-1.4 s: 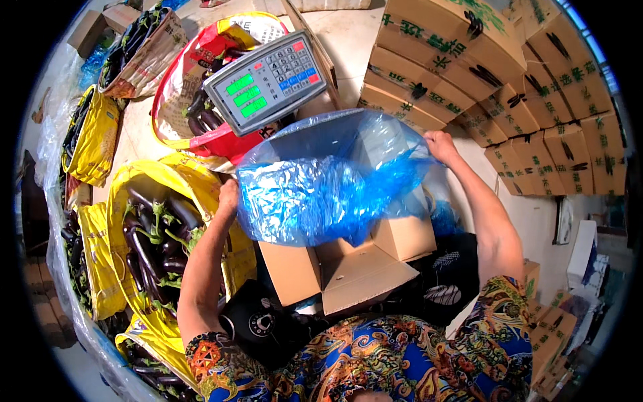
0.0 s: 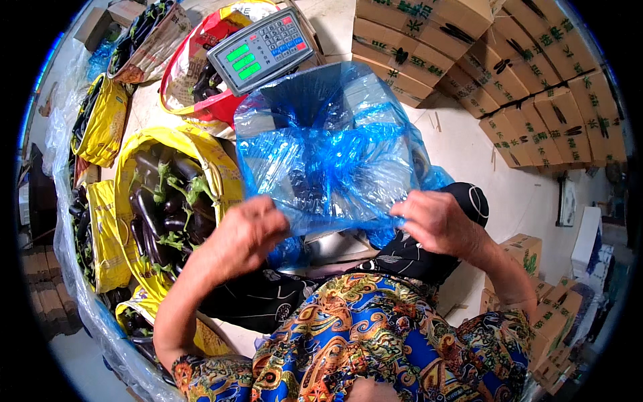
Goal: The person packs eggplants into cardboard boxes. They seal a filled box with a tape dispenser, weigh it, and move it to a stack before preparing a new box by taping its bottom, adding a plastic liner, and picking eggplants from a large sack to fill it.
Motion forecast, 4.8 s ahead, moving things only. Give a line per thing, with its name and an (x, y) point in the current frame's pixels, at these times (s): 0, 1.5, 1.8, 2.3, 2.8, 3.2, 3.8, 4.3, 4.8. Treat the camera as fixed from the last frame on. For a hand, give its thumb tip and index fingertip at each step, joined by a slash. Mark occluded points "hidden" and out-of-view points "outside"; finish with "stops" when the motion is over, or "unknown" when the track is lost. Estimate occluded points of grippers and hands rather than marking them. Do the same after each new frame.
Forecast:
blue plastic liner bag: (327, 161) (318, 189) (325, 188) (336, 183) (323, 180) (323, 178) (338, 174) (337, 178) (343, 176)
open cardboard box: (327, 176) (319, 193) stops
long purple eggplant: (188, 168) (188, 168) (188, 168) (188, 168) (188, 168) (188, 168) (176, 175) (172, 211) (191, 183)
left hand: (275, 239)/(279, 233) (268, 223)/(261, 223) (285, 173)/(285, 156) (288, 168)/(291, 162) (272, 178)/(270, 161) (201, 228)/(202, 222) (181, 195)/(164, 180) (159, 264)/(155, 253) (163, 261)/(170, 250)
right hand: (408, 224)/(407, 218) (391, 190)/(389, 185) (346, 185)/(329, 171) (418, 153)/(405, 137) (334, 207)/(329, 204) (329, 210)/(306, 183) (349, 177)/(341, 170) (311, 173)/(307, 169) (337, 163)/(330, 159)

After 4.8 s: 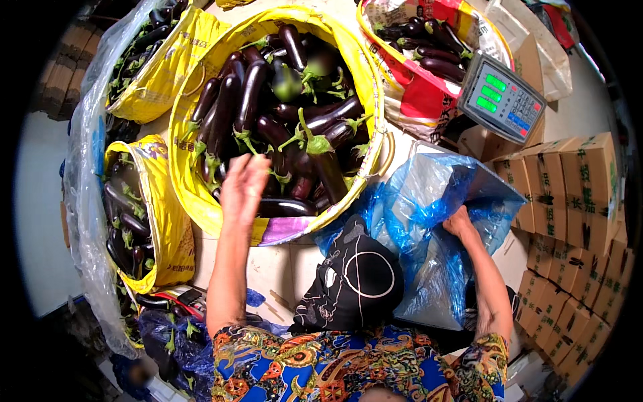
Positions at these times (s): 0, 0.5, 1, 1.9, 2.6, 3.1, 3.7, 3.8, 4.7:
long purple eggplant: (333, 116) (333, 116) (333, 116) (333, 116) (333, 116) (333, 116) (333, 116) (333, 118) (472, 239)
thick purple eggplant: (329, 173) (332, 122) (465, 252) (479, 272) (534, 252) (447, 229) hidden hidden hidden
glossy dark eggplant: (340, 134) (340, 135) (341, 137) (304, 170) (309, 163) (322, 166) (330, 182) (322, 182) (322, 182)
left hand: (233, 159)/(246, 152) (319, 153)/(282, 117) (332, 155)/(328, 132) (288, 163)/(305, 163) (286, 165)/(299, 151) (300, 165)/(313, 155) (322, 168)/(319, 145) (312, 147)/(313, 118) (260, 101)/(247, 83)
right hand: (442, 216)/(440, 207) (442, 242)/(435, 234) (478, 251)/(462, 239) (499, 267)/(470, 257) (562, 249)/(538, 236) (457, 213)/(446, 217) (426, 216)/(430, 209) (426, 216)/(431, 206) (471, 247)/(470, 224)

